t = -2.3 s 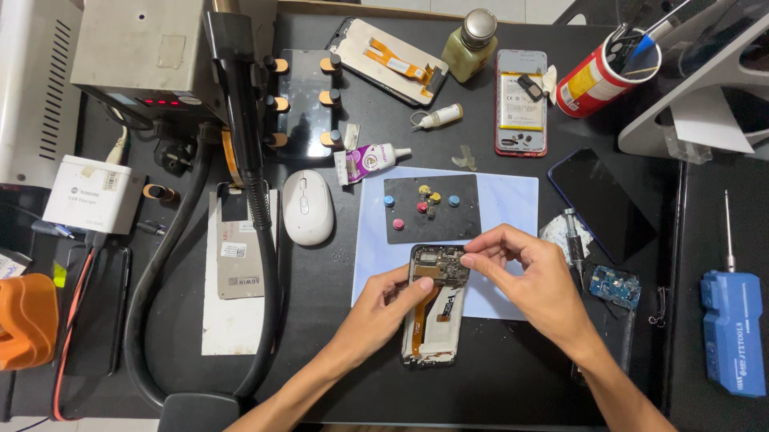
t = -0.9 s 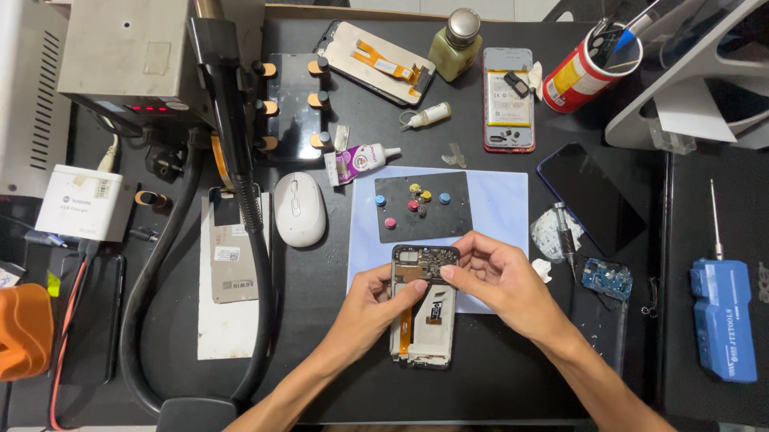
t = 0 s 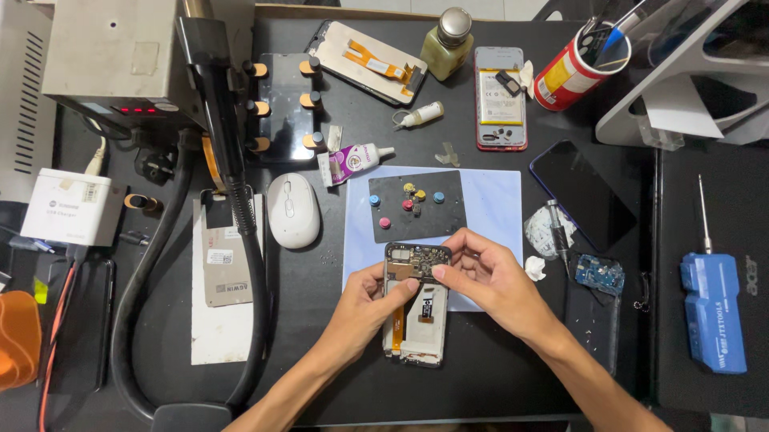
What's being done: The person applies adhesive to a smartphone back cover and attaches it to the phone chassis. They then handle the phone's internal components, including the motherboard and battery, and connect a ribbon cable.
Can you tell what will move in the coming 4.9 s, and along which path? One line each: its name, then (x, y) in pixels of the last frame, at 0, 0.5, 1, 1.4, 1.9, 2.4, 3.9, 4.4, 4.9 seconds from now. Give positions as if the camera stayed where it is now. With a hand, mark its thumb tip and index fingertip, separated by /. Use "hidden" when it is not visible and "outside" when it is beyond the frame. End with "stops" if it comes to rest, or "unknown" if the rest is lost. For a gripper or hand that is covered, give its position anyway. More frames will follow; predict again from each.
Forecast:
right hand: (438, 272)/(437, 264) (437, 275)/(438, 265) (442, 274)/(445, 263) (437, 277)/(441, 267) (445, 278)/(449, 266) (441, 284)/(443, 272) (444, 279)/(443, 267) (431, 290)/(425, 274) (431, 294)/(421, 273)

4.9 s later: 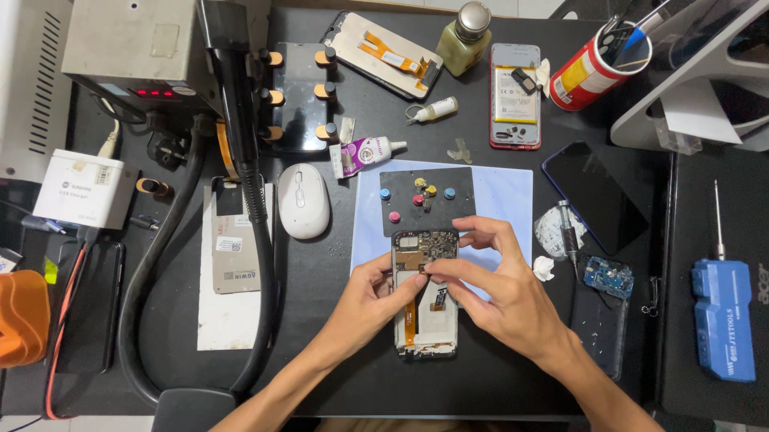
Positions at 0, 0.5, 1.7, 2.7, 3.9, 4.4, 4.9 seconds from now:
open phone chassis with motherboard: (425, 295) (424, 295) (418, 302) (429, 310) (422, 309) (418, 309) (416, 312)
tiny black camera module: (523, 131) (523, 131) (523, 131) (523, 131) (504, 161) (443, 252) (434, 263)
left hand: (422, 280)/(434, 263) (418, 275)/(432, 263) (418, 274)/(431, 267) (432, 281)/(443, 280) stops
right hand: (442, 289)/(432, 267) (447, 278)/(449, 229) (442, 283)/(441, 245) (530, 162)/(534, 149) (509, 171)/(507, 154) (456, 262)/(452, 247) (450, 273)/(444, 263)

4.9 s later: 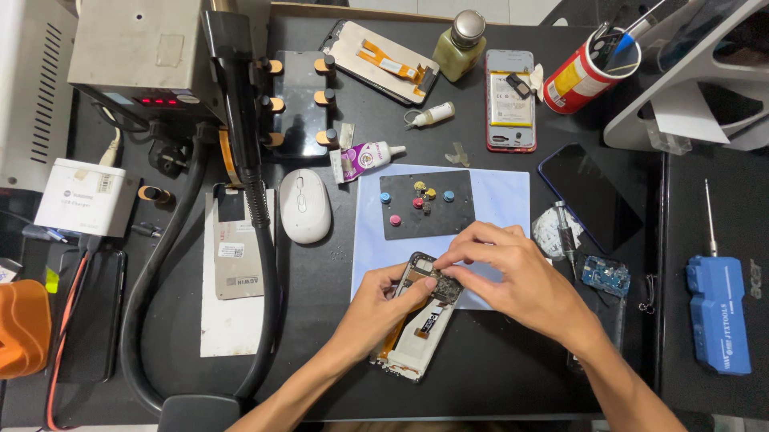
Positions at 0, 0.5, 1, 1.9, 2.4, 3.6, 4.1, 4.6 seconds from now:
oblong black camera module: (499, 139) (499, 139) (499, 139) (499, 139) (474, 201) (424, 276) hidden hidden
left hand: (431, 282)/(442, 284) (433, 284)/(444, 282) (436, 289)/(442, 295) (426, 273)/(437, 279) (430, 287)/(437, 277) (429, 285)/(445, 289) (419, 280)/(430, 293) (418, 281)/(426, 292)
right hand: (451, 277)/(445, 267) (444, 272)/(438, 253) (441, 281)/(436, 276) (521, 140)/(527, 133) (480, 204)/(481, 193) (437, 288)/(432, 277) (439, 263)/(433, 250) (439, 263)/(434, 247)

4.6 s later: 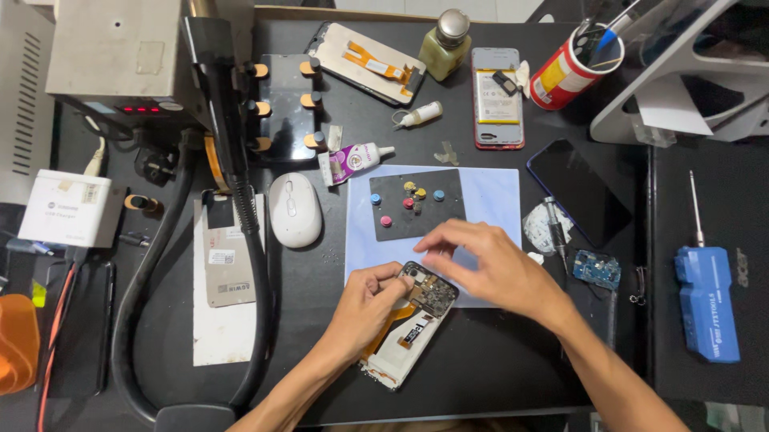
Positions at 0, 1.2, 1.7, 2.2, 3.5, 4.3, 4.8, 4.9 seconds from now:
open phone chassis with motherboard: (407, 325) (416, 323) (415, 323) (420, 309) (415, 300) (427, 302) (422, 293) (425, 292)
white battery with yellow edges: (497, 97) (499, 94) (519, 103) (554, 92) (437, 323) (430, 325) (428, 313) (430, 313)
flat black speaker module: (505, 83) (505, 83) (526, 87) (493, 133) stops
left hand: (410, 281)/(418, 293) (419, 278)/(428, 291) (414, 273)/(421, 289) (408, 271)/(417, 261) (404, 287)/(417, 254) (424, 309)/(427, 253) (419, 295)/(418, 247) (421, 297)/(418, 250)
right hand: (429, 264)/(423, 247) (479, 124)/(531, 94) (531, 111)/(532, 109) (560, 109)/(568, 107) (458, 331)/(455, 305) (447, 337)/(450, 305) (471, 311)/(472, 286) (458, 320)/(457, 296)

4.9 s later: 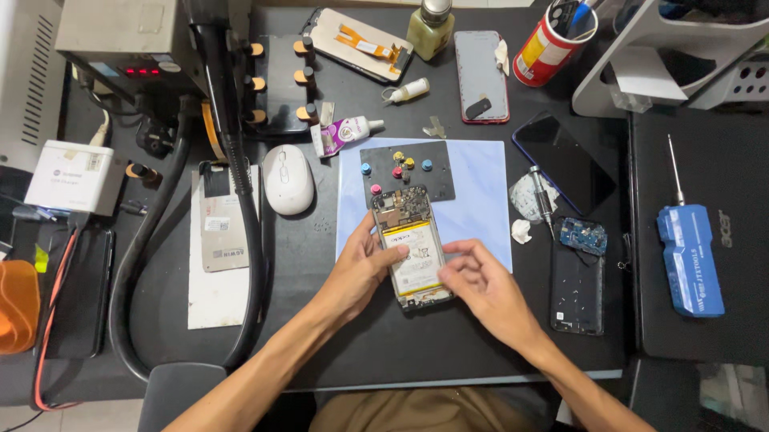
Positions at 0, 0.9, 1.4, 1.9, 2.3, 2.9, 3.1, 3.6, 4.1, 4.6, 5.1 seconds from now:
open phone chassis with motherboard: (412, 248) (417, 287) (410, 254) (408, 235) (408, 235) (408, 236) (411, 238) (410, 250) stops
white battery with yellow edges: (415, 259) (425, 282) (418, 249) (418, 231) (417, 231) (418, 232) (424, 237) (428, 248) (421, 248) stops
small metal blade: hidden hidden hidden (431, 259) (429, 261) (434, 272) (434, 242) (435, 170) hidden hidden hidden
left hand: (408, 248)/(405, 208) (421, 274)/(420, 272) (420, 240)/(418, 228) (426, 221)/(430, 209) (421, 224)/(427, 208) (423, 235)/(425, 200) (434, 253)/(432, 202) (437, 277)/(439, 208) (390, 181)/(383, 160) (391, 173)/(392, 157) (393, 170)/(393, 160)
right hand: (445, 275)/(444, 255) (435, 197)/(439, 179) (427, 157)/(428, 145) (435, 159)/(438, 142) (440, 288)/(435, 266) (442, 287)/(437, 275) (474, 211)/(478, 205) (437, 189)/(439, 179) (405, 161)/(404, 144) (405, 160)/(409, 148) (408, 155)/(415, 147)

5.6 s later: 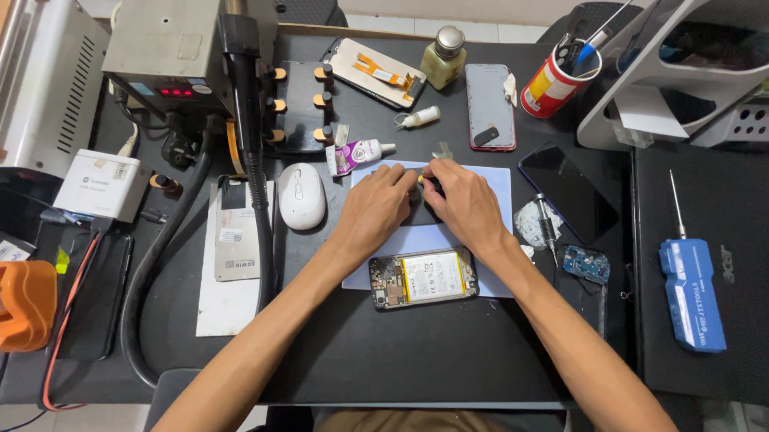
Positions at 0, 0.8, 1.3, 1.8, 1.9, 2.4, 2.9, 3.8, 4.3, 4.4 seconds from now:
open phone chassis with motherboard: (423, 277) (423, 277) (431, 278) (426, 272) (427, 274) (432, 285) (429, 303) stops
white battery with yellow edges: (433, 275) (433, 275) (441, 277) (444, 272) (445, 274) (439, 279) (435, 292) stops
small black flex component: hidden (416, 191) (489, 219) (492, 269) (496, 267) (505, 269) (466, 249) hidden hidden hidden
left hand: (405, 199)/(409, 185) (406, 211)/(400, 191) (435, 258)/(435, 229) (444, 307)/(443, 238) (443, 307)/(441, 247) (450, 284)/(430, 265) (444, 288)/(435, 268) (442, 290)/(432, 270) stops
right hand: (425, 183)/(429, 174) (425, 204)/(431, 188) (498, 232)/(497, 225) (505, 279)/(499, 266) (504, 277)/(499, 267) (508, 273)/(507, 258) (479, 250)/(470, 234) (481, 243)/(475, 232) (468, 263)/(455, 261) (466, 263)/(454, 261)

